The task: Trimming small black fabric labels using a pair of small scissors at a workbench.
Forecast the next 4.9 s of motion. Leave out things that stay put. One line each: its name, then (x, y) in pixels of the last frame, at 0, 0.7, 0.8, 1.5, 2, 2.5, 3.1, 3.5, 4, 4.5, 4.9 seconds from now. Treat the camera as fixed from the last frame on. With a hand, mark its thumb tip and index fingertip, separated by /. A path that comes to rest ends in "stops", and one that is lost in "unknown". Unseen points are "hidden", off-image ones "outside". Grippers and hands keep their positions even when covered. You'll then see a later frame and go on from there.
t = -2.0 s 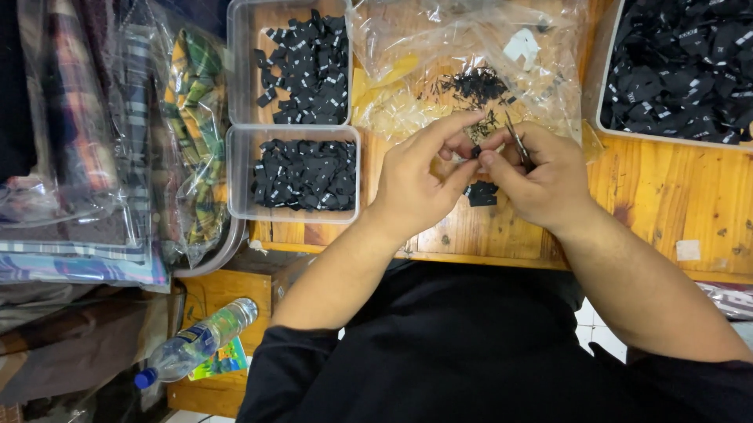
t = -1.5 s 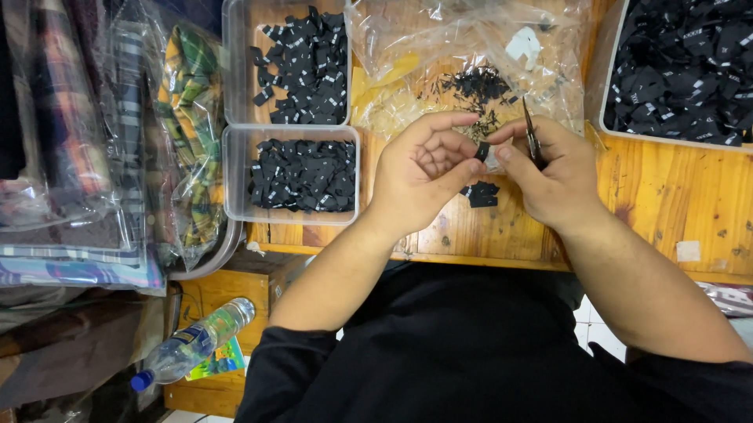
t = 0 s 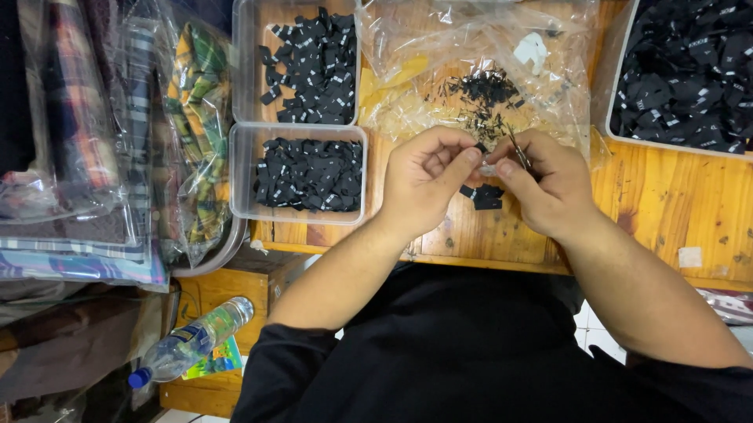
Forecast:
small metal thread snips: (520, 153) (491, 152) (491, 152) (489, 157) (488, 157) (487, 157) (486, 156) (495, 148) (516, 149) (513, 150) (510, 166)
left hand: (475, 153)/(478, 143) (477, 153)/(481, 140) (476, 154)/(481, 143) (475, 155)/(480, 145) (477, 156)/(479, 148) (476, 156)/(479, 148) (476, 155)/(479, 148) (476, 153)/(479, 147) (462, 144)/(476, 132) (462, 157)/(487, 132) (478, 154)/(488, 132)
right hand: (499, 156)/(491, 156) (498, 164)/(491, 172) (498, 164)/(491, 174) (498, 165)/(493, 178) (496, 165)/(492, 178) (496, 165)/(491, 181) (494, 162)/(491, 180) (509, 150)/(497, 181) (497, 158)/(499, 154) (483, 159)/(495, 140) (489, 157)/(486, 147)

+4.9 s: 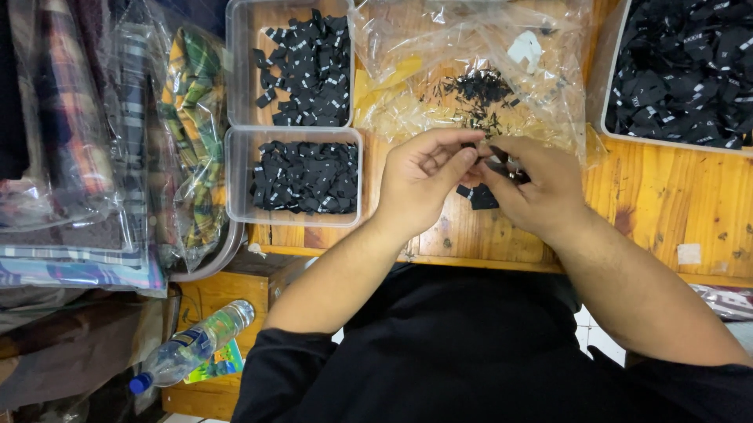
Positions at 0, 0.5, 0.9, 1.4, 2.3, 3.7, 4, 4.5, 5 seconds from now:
small metal thread snips: (506, 165) (518, 152) (518, 147) (519, 150) (518, 149) (480, 154) (479, 153) (478, 152) (483, 145)
left hand: (473, 154)/(482, 132) (461, 145)/(461, 124) (465, 146)/(469, 127) (479, 160)/(475, 148) (476, 154)/(481, 144) (466, 154)/(472, 149) (466, 155)/(472, 150) (465, 154)/(472, 149) (461, 148)/(467, 145)
right hand: (485, 157)/(481, 146) (490, 155)/(491, 144) (493, 154)/(491, 142) (494, 155)/(491, 150) (492, 153)/(490, 148) (486, 161)/(483, 174) (486, 162)/(484, 175) (486, 161)/(484, 176) (497, 147)/(486, 176)

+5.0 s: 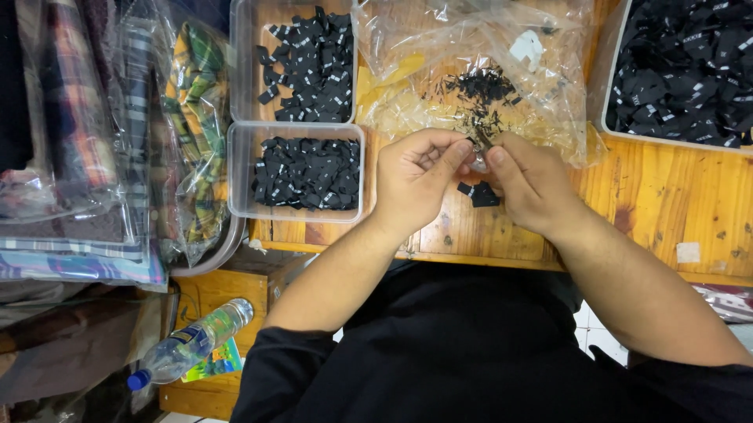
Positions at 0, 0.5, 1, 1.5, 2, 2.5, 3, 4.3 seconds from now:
small metal thread snips: (485, 142) (479, 147) (480, 149) (479, 149) (479, 148) (479, 149) (493, 138) (515, 133)
left hand: (464, 145)/(470, 142) (466, 146)/(470, 140) (467, 148)/(471, 140) (466, 147)/(471, 141) (466, 146)/(471, 140) (468, 148)/(472, 140) (461, 143)/(467, 131) (332, 110)/(334, 88)
right hand: (499, 144)/(487, 174) (489, 153)/(487, 174) (492, 154)/(491, 177) (493, 151)/(489, 180) (492, 154)/(486, 180) (490, 154)/(490, 181) (508, 143)/(488, 172) (513, 151)/(498, 154)

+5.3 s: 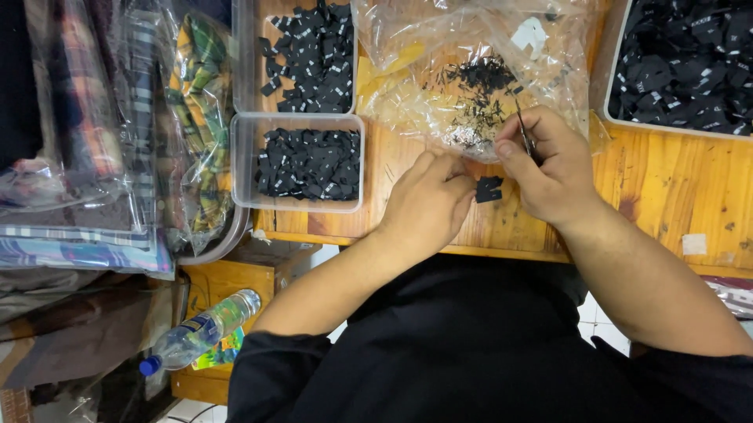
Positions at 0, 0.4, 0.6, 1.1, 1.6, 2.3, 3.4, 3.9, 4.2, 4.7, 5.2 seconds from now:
small metal thread snips: (526, 134) (515, 135) (512, 141) (518, 138) (522, 131) (526, 125) (481, 145) stops
small black fabric label: (464, 157) (464, 146) (465, 137) (476, 155) (482, 145) (490, 133) (467, 140) stops
left hand: (472, 191)/(469, 188) (456, 134)/(464, 122) (468, 145)/(470, 123) (471, 164)/(470, 98) (487, 154)/(486, 122) (485, 140)/(487, 125) (462, 140)/(465, 135) (460, 141)/(464, 138) (460, 140)/(464, 139) (459, 139)/(463, 140) (460, 142)/(463, 146)
right hand: (503, 140)/(503, 130) (491, 145)/(490, 131) (484, 151)/(484, 142) (487, 153)/(487, 140) (494, 137)/(489, 130) (506, 128)/(498, 128) (487, 155)/(485, 163) stops

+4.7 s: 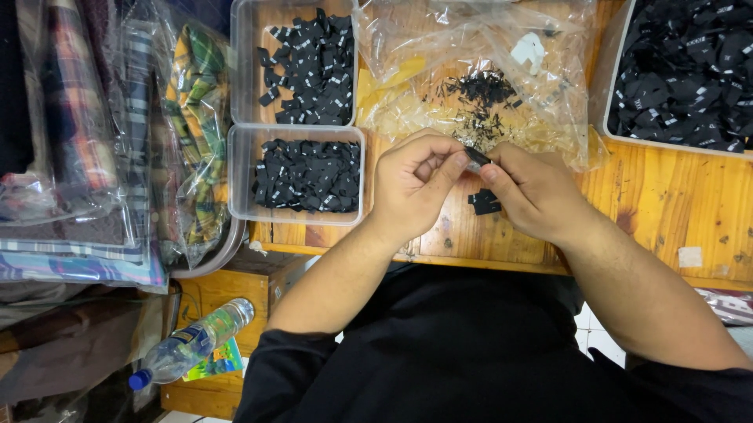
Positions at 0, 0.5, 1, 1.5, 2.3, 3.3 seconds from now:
small metal thread snips: (479, 157) (478, 158) (479, 159) (497, 140) (511, 149) (518, 155)
left hand: (462, 153)/(467, 154) (464, 156)/(466, 160) (466, 157)/(467, 161) (466, 152)/(471, 127) (461, 150)/(459, 139) (469, 160)/(468, 150)
right hand: (489, 165)/(489, 179) (487, 167)/(488, 177) (488, 164)/(487, 178) (506, 147)/(497, 162) (497, 156)/(503, 163) (490, 160)/(489, 157)

